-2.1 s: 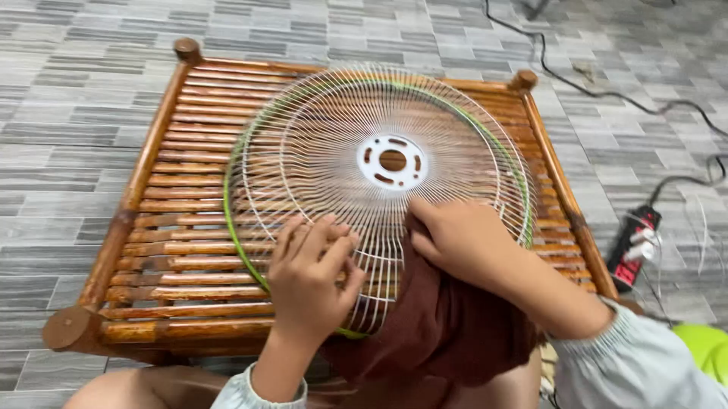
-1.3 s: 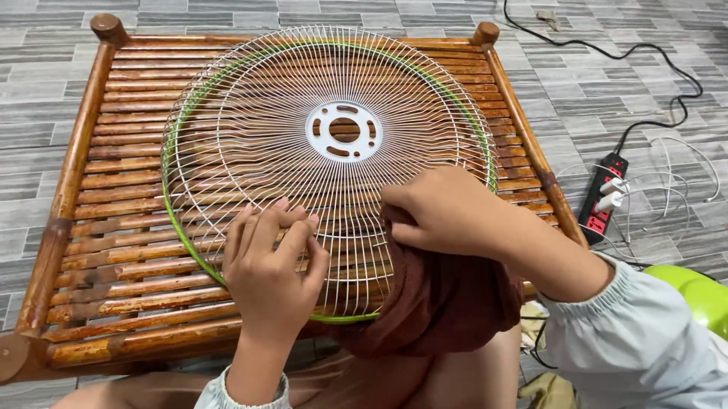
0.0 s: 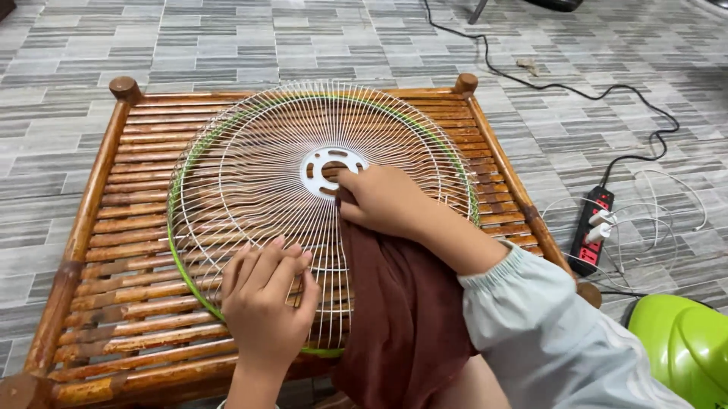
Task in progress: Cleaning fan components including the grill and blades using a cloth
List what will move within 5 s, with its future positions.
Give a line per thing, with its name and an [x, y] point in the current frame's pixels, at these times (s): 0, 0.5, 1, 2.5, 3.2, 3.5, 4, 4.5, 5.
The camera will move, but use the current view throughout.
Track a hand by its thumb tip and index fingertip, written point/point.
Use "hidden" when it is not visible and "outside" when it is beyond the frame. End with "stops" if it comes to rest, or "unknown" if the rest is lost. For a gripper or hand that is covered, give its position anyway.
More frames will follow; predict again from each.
brown cloth: [400, 309] [413, 332] [409, 338] [404, 322] [401, 331] [428, 308] [412, 308] [443, 313] [444, 312]
right hand: [343, 206]/[351, 190] [351, 258]/[357, 246] [348, 259]/[358, 250] [358, 251]/[367, 238] [345, 254]/[361, 242] [405, 211]/[414, 198] [341, 189]/[341, 173] [384, 235]/[390, 222] [392, 243]/[400, 234]

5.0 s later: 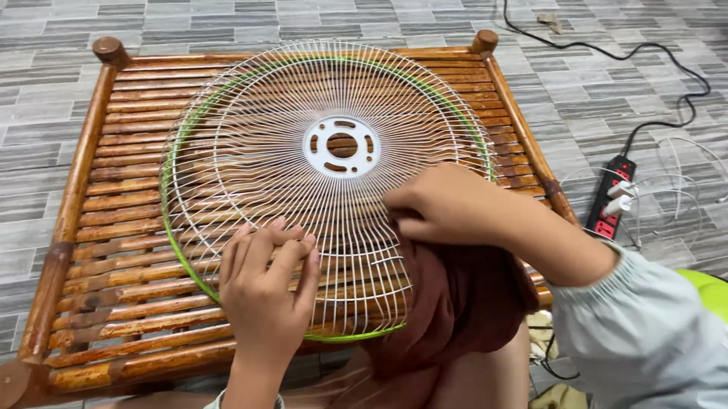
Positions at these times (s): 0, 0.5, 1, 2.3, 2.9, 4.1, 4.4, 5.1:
brown cloth: [457, 298] [441, 286] [465, 301] [441, 294] [451, 313] [415, 290] [452, 307] [460, 306]
left hand: [312, 247]/[309, 247] [315, 257]/[314, 249] [307, 243]/[306, 238] [303, 230]/[296, 201] [296, 228]/[294, 200] [303, 239]/[305, 233] stops
right hand: [403, 224]/[411, 214] [364, 182]/[366, 165] [406, 230]/[412, 219] [377, 214]/[388, 202] [402, 254]/[411, 245] [351, 173]/[362, 159] [403, 240]/[404, 224] [416, 236]/[429, 226]

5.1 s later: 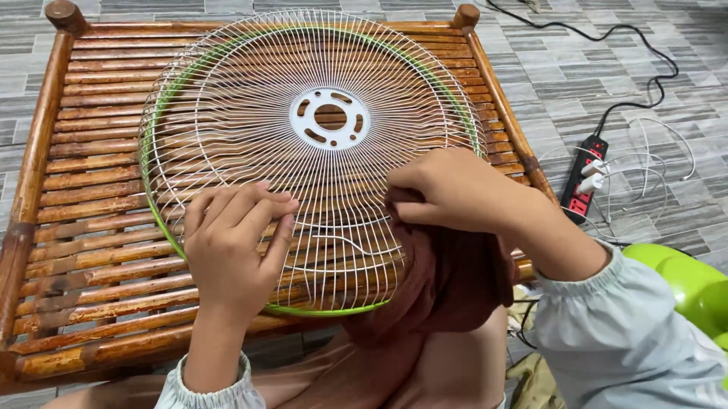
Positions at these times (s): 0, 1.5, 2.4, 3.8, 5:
brown cloth: [446, 278] [479, 257] [478, 273] [473, 289] [441, 306]
white wire fan grill with green rim: [322, 143] [330, 144] [320, 146] [318, 145] [308, 138]
left hand: [290, 211]/[294, 209] [294, 215]/[299, 210] [282, 215]/[286, 212] [282, 219]/[282, 210] [271, 200]/[274, 197]
right hand: [403, 210]/[416, 201] [436, 201]/[442, 189] [454, 202]/[453, 186] [452, 258]/[459, 231] [425, 270]/[423, 254]

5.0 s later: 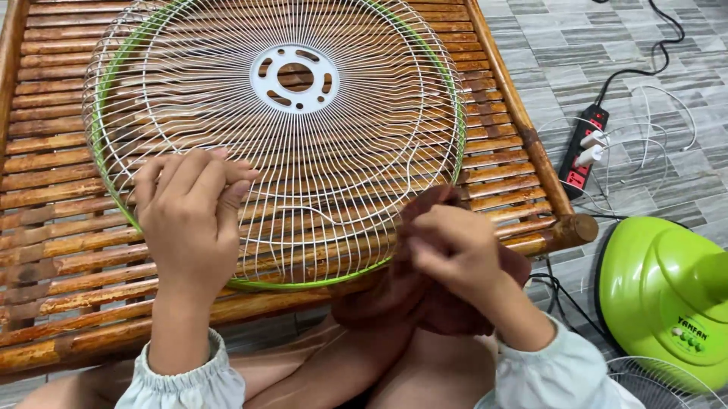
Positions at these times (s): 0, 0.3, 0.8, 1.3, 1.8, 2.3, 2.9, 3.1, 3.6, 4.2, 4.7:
brown cloth: [430, 284] [600, 200] [536, 120] [479, 157] [478, 163] [480, 174] [461, 140] [471, 153] [481, 162] [497, 194] [470, 175]
white wire fan grill with green rim: [286, 107] [284, 107] [283, 108] [278, 106] [279, 107] [279, 103] [283, 105] [285, 103] [303, 116] [294, 118] [294, 115]
left hand: [247, 174]/[251, 172] [248, 172]/[250, 172] [245, 173]/[246, 171] [282, 188]/[252, 184] [270, 190]/[254, 190] [274, 182]/[250, 176] [268, 184]/[257, 182] [267, 176]/[258, 176] [283, 192]/[276, 192] [275, 191]/[269, 192] [278, 185]/[265, 174]
right hand: [414, 247]/[411, 231] [603, 149]/[595, 163] [458, 131]/[452, 117] [372, 184]/[370, 163] [353, 157]/[370, 154] [372, 182]/[379, 164] [315, 122]/[337, 120] [331, 150]/[356, 145] [335, 163]/[356, 151] [352, 200]/[378, 194] [337, 196]/[361, 184]

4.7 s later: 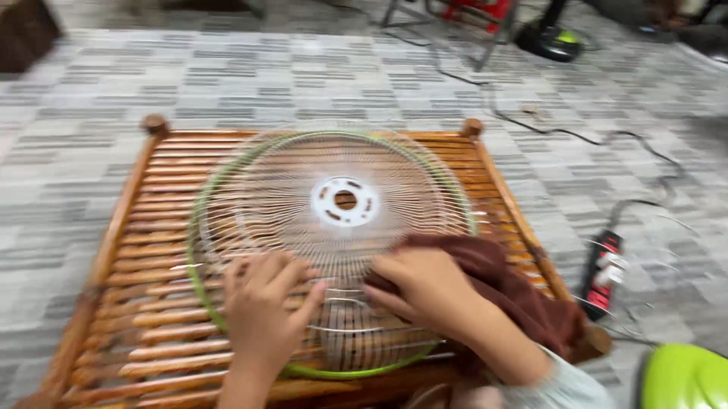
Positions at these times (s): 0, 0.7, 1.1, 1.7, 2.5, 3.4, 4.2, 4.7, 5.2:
brown cloth: [483, 282] [491, 290] [479, 275] [490, 273] [475, 314] [478, 322] stops
white wire fan grill with green rim: [339, 226] [344, 224] [341, 223] [338, 218] [335, 214] [333, 211] [330, 212] [336, 215] [328, 214]
left hand: [321, 281]/[313, 271] [324, 280]/[317, 277] [324, 276]/[315, 280] [319, 271]/[310, 277] [313, 265]/[312, 268] [313, 265]/[312, 266] [304, 269]/[303, 270] [301, 272]/[299, 276] [283, 259]/[282, 266]
right hand: [370, 293]/[391, 285] [381, 299]/[396, 286] [355, 250]/[375, 242] [351, 247]/[370, 246] [371, 326]/[385, 326] [367, 329]/[378, 327] [371, 359]/[383, 362] [368, 357]/[377, 355] [376, 352]/[386, 352]

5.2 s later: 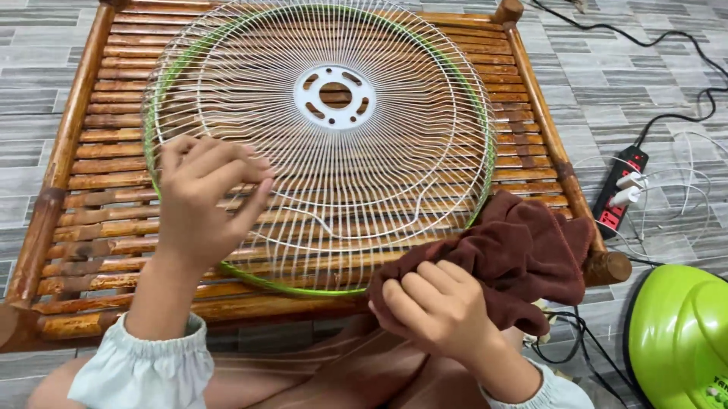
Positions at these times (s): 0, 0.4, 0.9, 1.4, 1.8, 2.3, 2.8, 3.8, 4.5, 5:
brown cloth: [500, 261] [492, 258] [491, 265] [477, 276] [488, 273] [531, 251] [539, 147] [497, 228] [512, 216] [488, 194]
left hand: [271, 175]/[270, 183] [308, 201]/[313, 195] [308, 200]/[319, 189] [307, 198]/[318, 188] [310, 201]/[320, 187] [309, 200]/[318, 188] [303, 201]/[315, 189] [310, 206]/[319, 190] [307, 205]/[317, 192] [306, 204]/[311, 197]
right hand: [376, 283]/[388, 284] [356, 238]/[371, 240] [352, 271]/[363, 279] [330, 282]/[336, 271] [354, 248]/[361, 247] [419, 261]/[421, 274] [562, 114]/[553, 167] [373, 270]/[376, 272] [414, 237]/[416, 230] [368, 239]/[363, 224]

